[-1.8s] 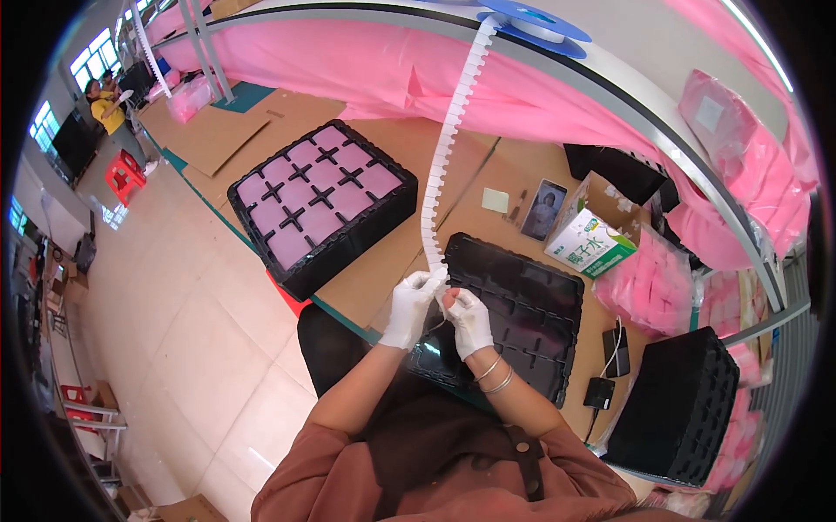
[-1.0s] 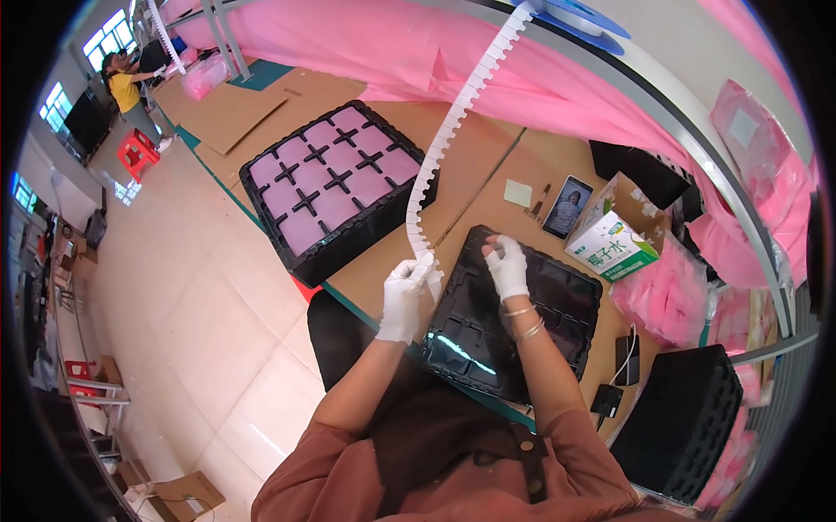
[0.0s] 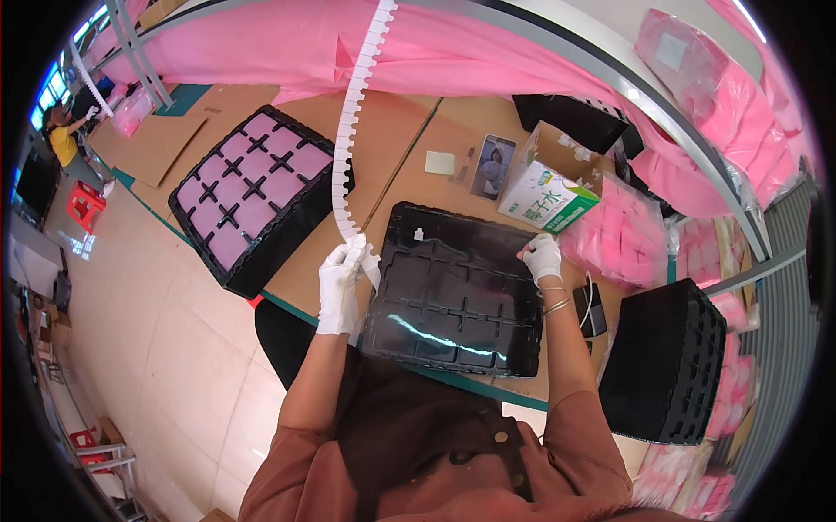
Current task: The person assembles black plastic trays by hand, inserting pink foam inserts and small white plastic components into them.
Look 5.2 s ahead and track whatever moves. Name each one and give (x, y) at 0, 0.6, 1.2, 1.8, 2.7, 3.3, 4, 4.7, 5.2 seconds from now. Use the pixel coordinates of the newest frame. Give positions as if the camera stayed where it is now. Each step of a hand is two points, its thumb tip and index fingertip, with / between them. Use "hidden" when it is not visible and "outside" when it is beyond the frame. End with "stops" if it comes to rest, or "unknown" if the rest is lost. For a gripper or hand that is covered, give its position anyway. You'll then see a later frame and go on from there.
white strip of adhesive tabs: (346, 130) (363, 127) (345, 133) (349, 133) (372, 132) stops
small white tab: (521, 254) (522, 253) (522, 253) (522, 253) (522, 253) (522, 253) (522, 253) (523, 253) (452, 244)
small white tab: hidden hidden hidden hidden (510, 345) (512, 346) (530, 328) hidden hidden
left hand: (359, 237)/(366, 245) (399, 247)/(406, 254) (353, 236)/(360, 240) (372, 244)/(379, 246) (386, 323)/(375, 305) (383, 320)/(377, 305) (383, 321)/(381, 310) (387, 324)/(388, 314) (386, 328)/(390, 321)
right hand: (524, 256)/(527, 251) (411, 272)/(413, 265) (401, 314)/(403, 311) (382, 262)/(386, 261) (523, 341)/(522, 334) (518, 344)/(519, 343) (532, 327)/(533, 327) (522, 254)/(528, 252) (463, 239)/(460, 240)

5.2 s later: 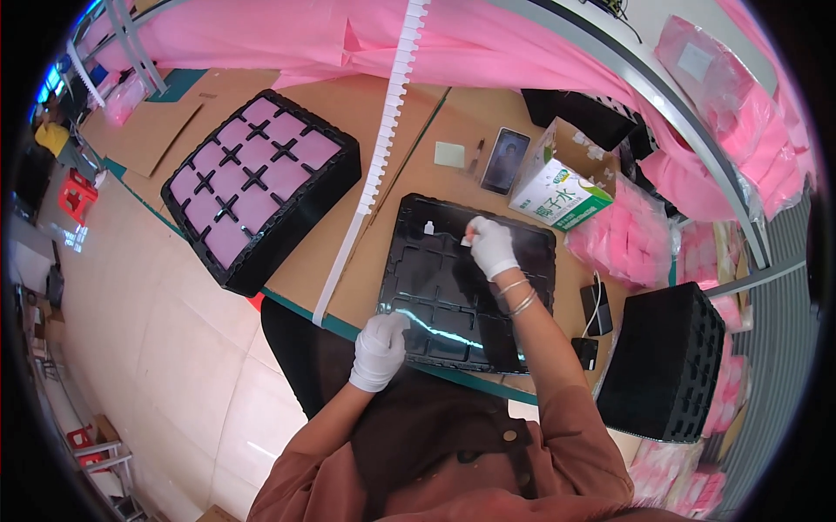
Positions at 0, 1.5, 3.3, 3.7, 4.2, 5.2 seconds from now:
pink foam insert sheet: hidden hidden (629, 224) (572, 273) (468, 290) (475, 289)
left hand: (397, 328)/(402, 321) (392, 323)/(389, 314) (516, 288)/(516, 277) (525, 272)/(523, 270) (425, 260)/(423, 259) (417, 271)/(399, 249)
right hand: (475, 235)/(472, 236) (414, 318)/(416, 315) (634, 235)/(635, 227) (549, 306)/(555, 291) (524, 269)/(517, 259) (536, 289)/(542, 274)

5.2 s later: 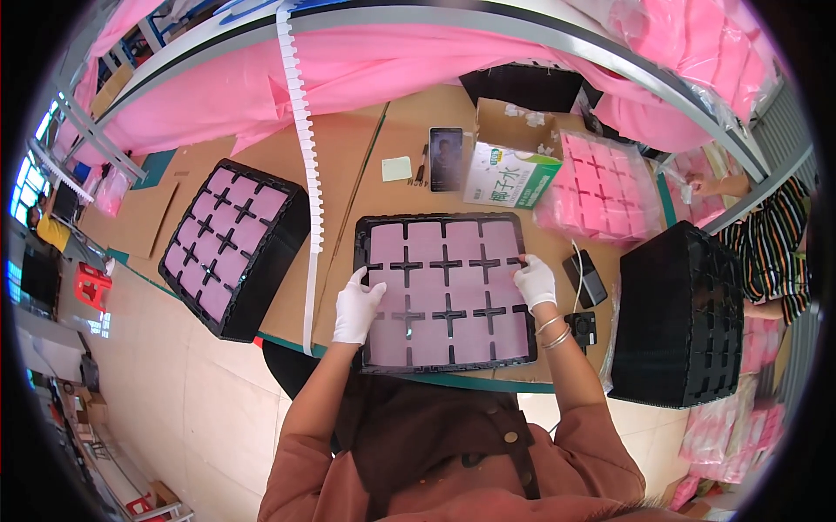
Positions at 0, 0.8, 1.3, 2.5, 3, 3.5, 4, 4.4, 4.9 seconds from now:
white strip of adhesive tabs: (307, 146) (307, 146) (307, 146) (307, 146) (329, 138) (315, 158) (287, 163) (278, 153) (280, 135)
black plastic tray: (445, 291) (445, 291) (450, 289) (381, 281) (228, 231) (228, 239) stops
pink foam insert sheet: (445, 291) (444, 287) (449, 288) (379, 282) (225, 232) (227, 239) stops
left hand: (385, 287)/(367, 271) (376, 286)/(355, 264) (387, 278)/(373, 254) (288, 363)/(275, 351) (201, 312)/(198, 316) (206, 307)/(205, 313) (352, 253)/(361, 258) (311, 258)/(316, 258) (343, 258)/(347, 260)
right hand: (515, 274)/(520, 258) (529, 263)/(530, 253) (518, 236)/(511, 233) (542, 296)/(520, 293) (337, 244)/(337, 238) (369, 264)/(372, 257) (373, 280)/(376, 281) (401, 248)/(404, 243) (350, 271)/(351, 271)

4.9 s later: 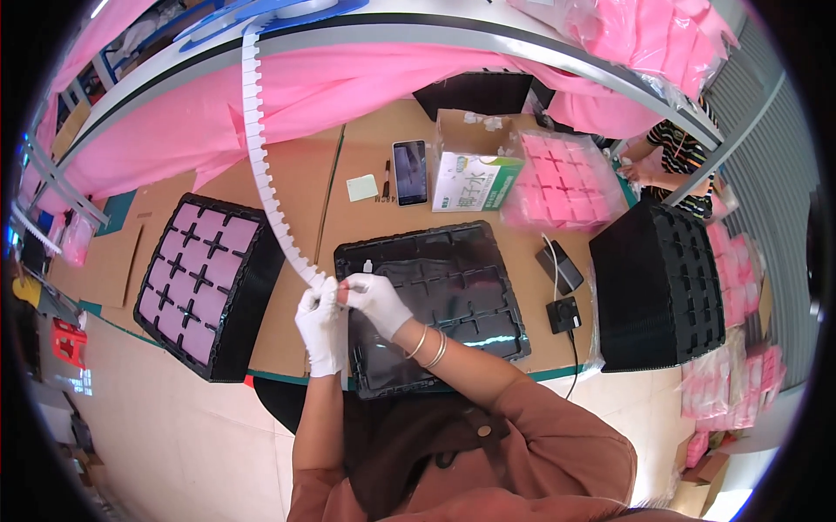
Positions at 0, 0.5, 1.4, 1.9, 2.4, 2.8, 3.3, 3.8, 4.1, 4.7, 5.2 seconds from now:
white strip of adhesive tabs: (257, 163) (271, 183) (278, 192) (268, 179) (291, 172) (310, 157) (268, 181) (275, 185) (268, 177) (259, 180) (267, 195)
small white tab: hidden (365, 299) (382, 362) stops
small white tab: hidden hidden hidden (420, 254) (474, 242) stops
small white tab: hidden hidden hidden hidden hidden hidden (496, 333) (497, 328) (497, 329) (500, 331) (505, 318)
left hand: (330, 283)/(333, 285) (338, 274)/(340, 284) (332, 285)/(337, 294) (321, 270)/(328, 275) (344, 267)/(351, 272) (368, 254)/(371, 256) (297, 269)/(303, 268) (309, 278)/(314, 276) (302, 279)/(308, 273) (288, 287)/(296, 283) (288, 295)/(295, 290)
right hand: (338, 296)/(339, 295) (372, 301)/(374, 295) (350, 297)/(351, 294) (429, 255)/(433, 252) (424, 248)/(429, 240) (382, 282)/(386, 278) (502, 324)/(503, 321) (508, 324)/(504, 319) (501, 326)/(502, 324) (504, 324)/(504, 326) (505, 321)/(506, 318)

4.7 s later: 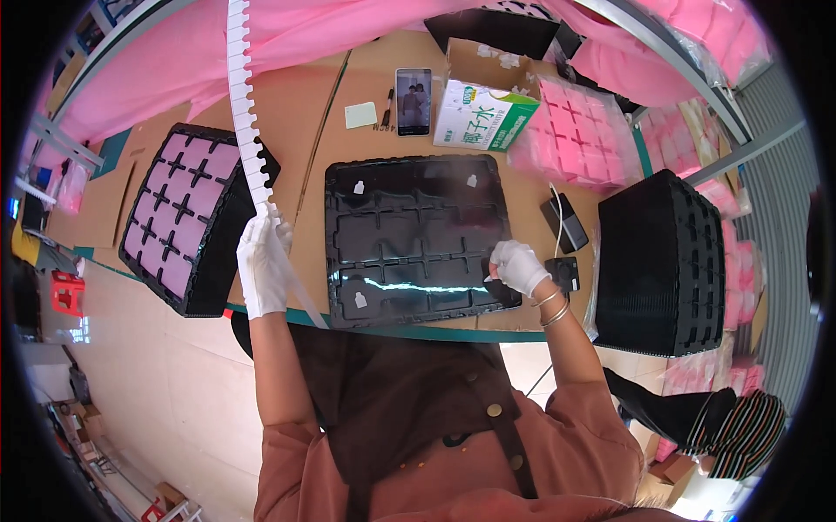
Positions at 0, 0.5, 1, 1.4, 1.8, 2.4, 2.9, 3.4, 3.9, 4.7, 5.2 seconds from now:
white strip of adhesive tabs: (242, 104) (248, 120) (254, 130) (254, 132) (253, 132) (260, 133) (259, 133) (267, 128) (275, 103) stops
left hand: (262, 214)/(272, 210) (261, 222)/(271, 217) (273, 227)/(283, 224) (272, 233)/(282, 229) (267, 234)/(279, 229) (275, 230)/(287, 226) (277, 232)/(289, 227) (278, 236)/(293, 231) (271, 293)/(267, 289) (261, 320)/(262, 319) (267, 320)/(266, 319)
right hand: (496, 272)/(495, 274) (497, 268)/(498, 265) (493, 265)/(493, 266) (500, 277)/(500, 279) (493, 267)/(494, 267) (500, 270)/(498, 267) (500, 275)/(501, 261) (501, 273)/(496, 267) (507, 278)/(507, 279) (477, 179)/(482, 174) (469, 178)/(466, 179)

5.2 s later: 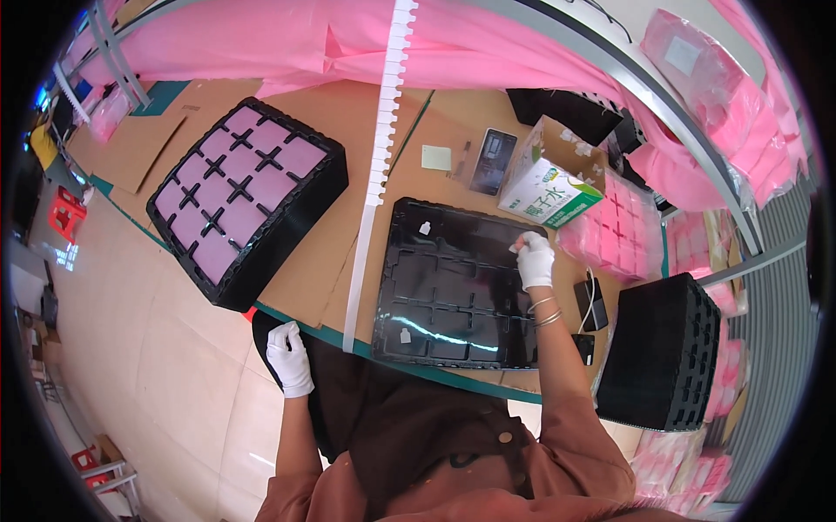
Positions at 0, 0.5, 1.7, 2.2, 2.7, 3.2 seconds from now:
right hand: (521, 246)/(518, 247) (438, 225)/(439, 225) (423, 331)/(421, 331) (426, 335)/(425, 335) (588, 163)/(585, 160) (578, 237)/(584, 233)

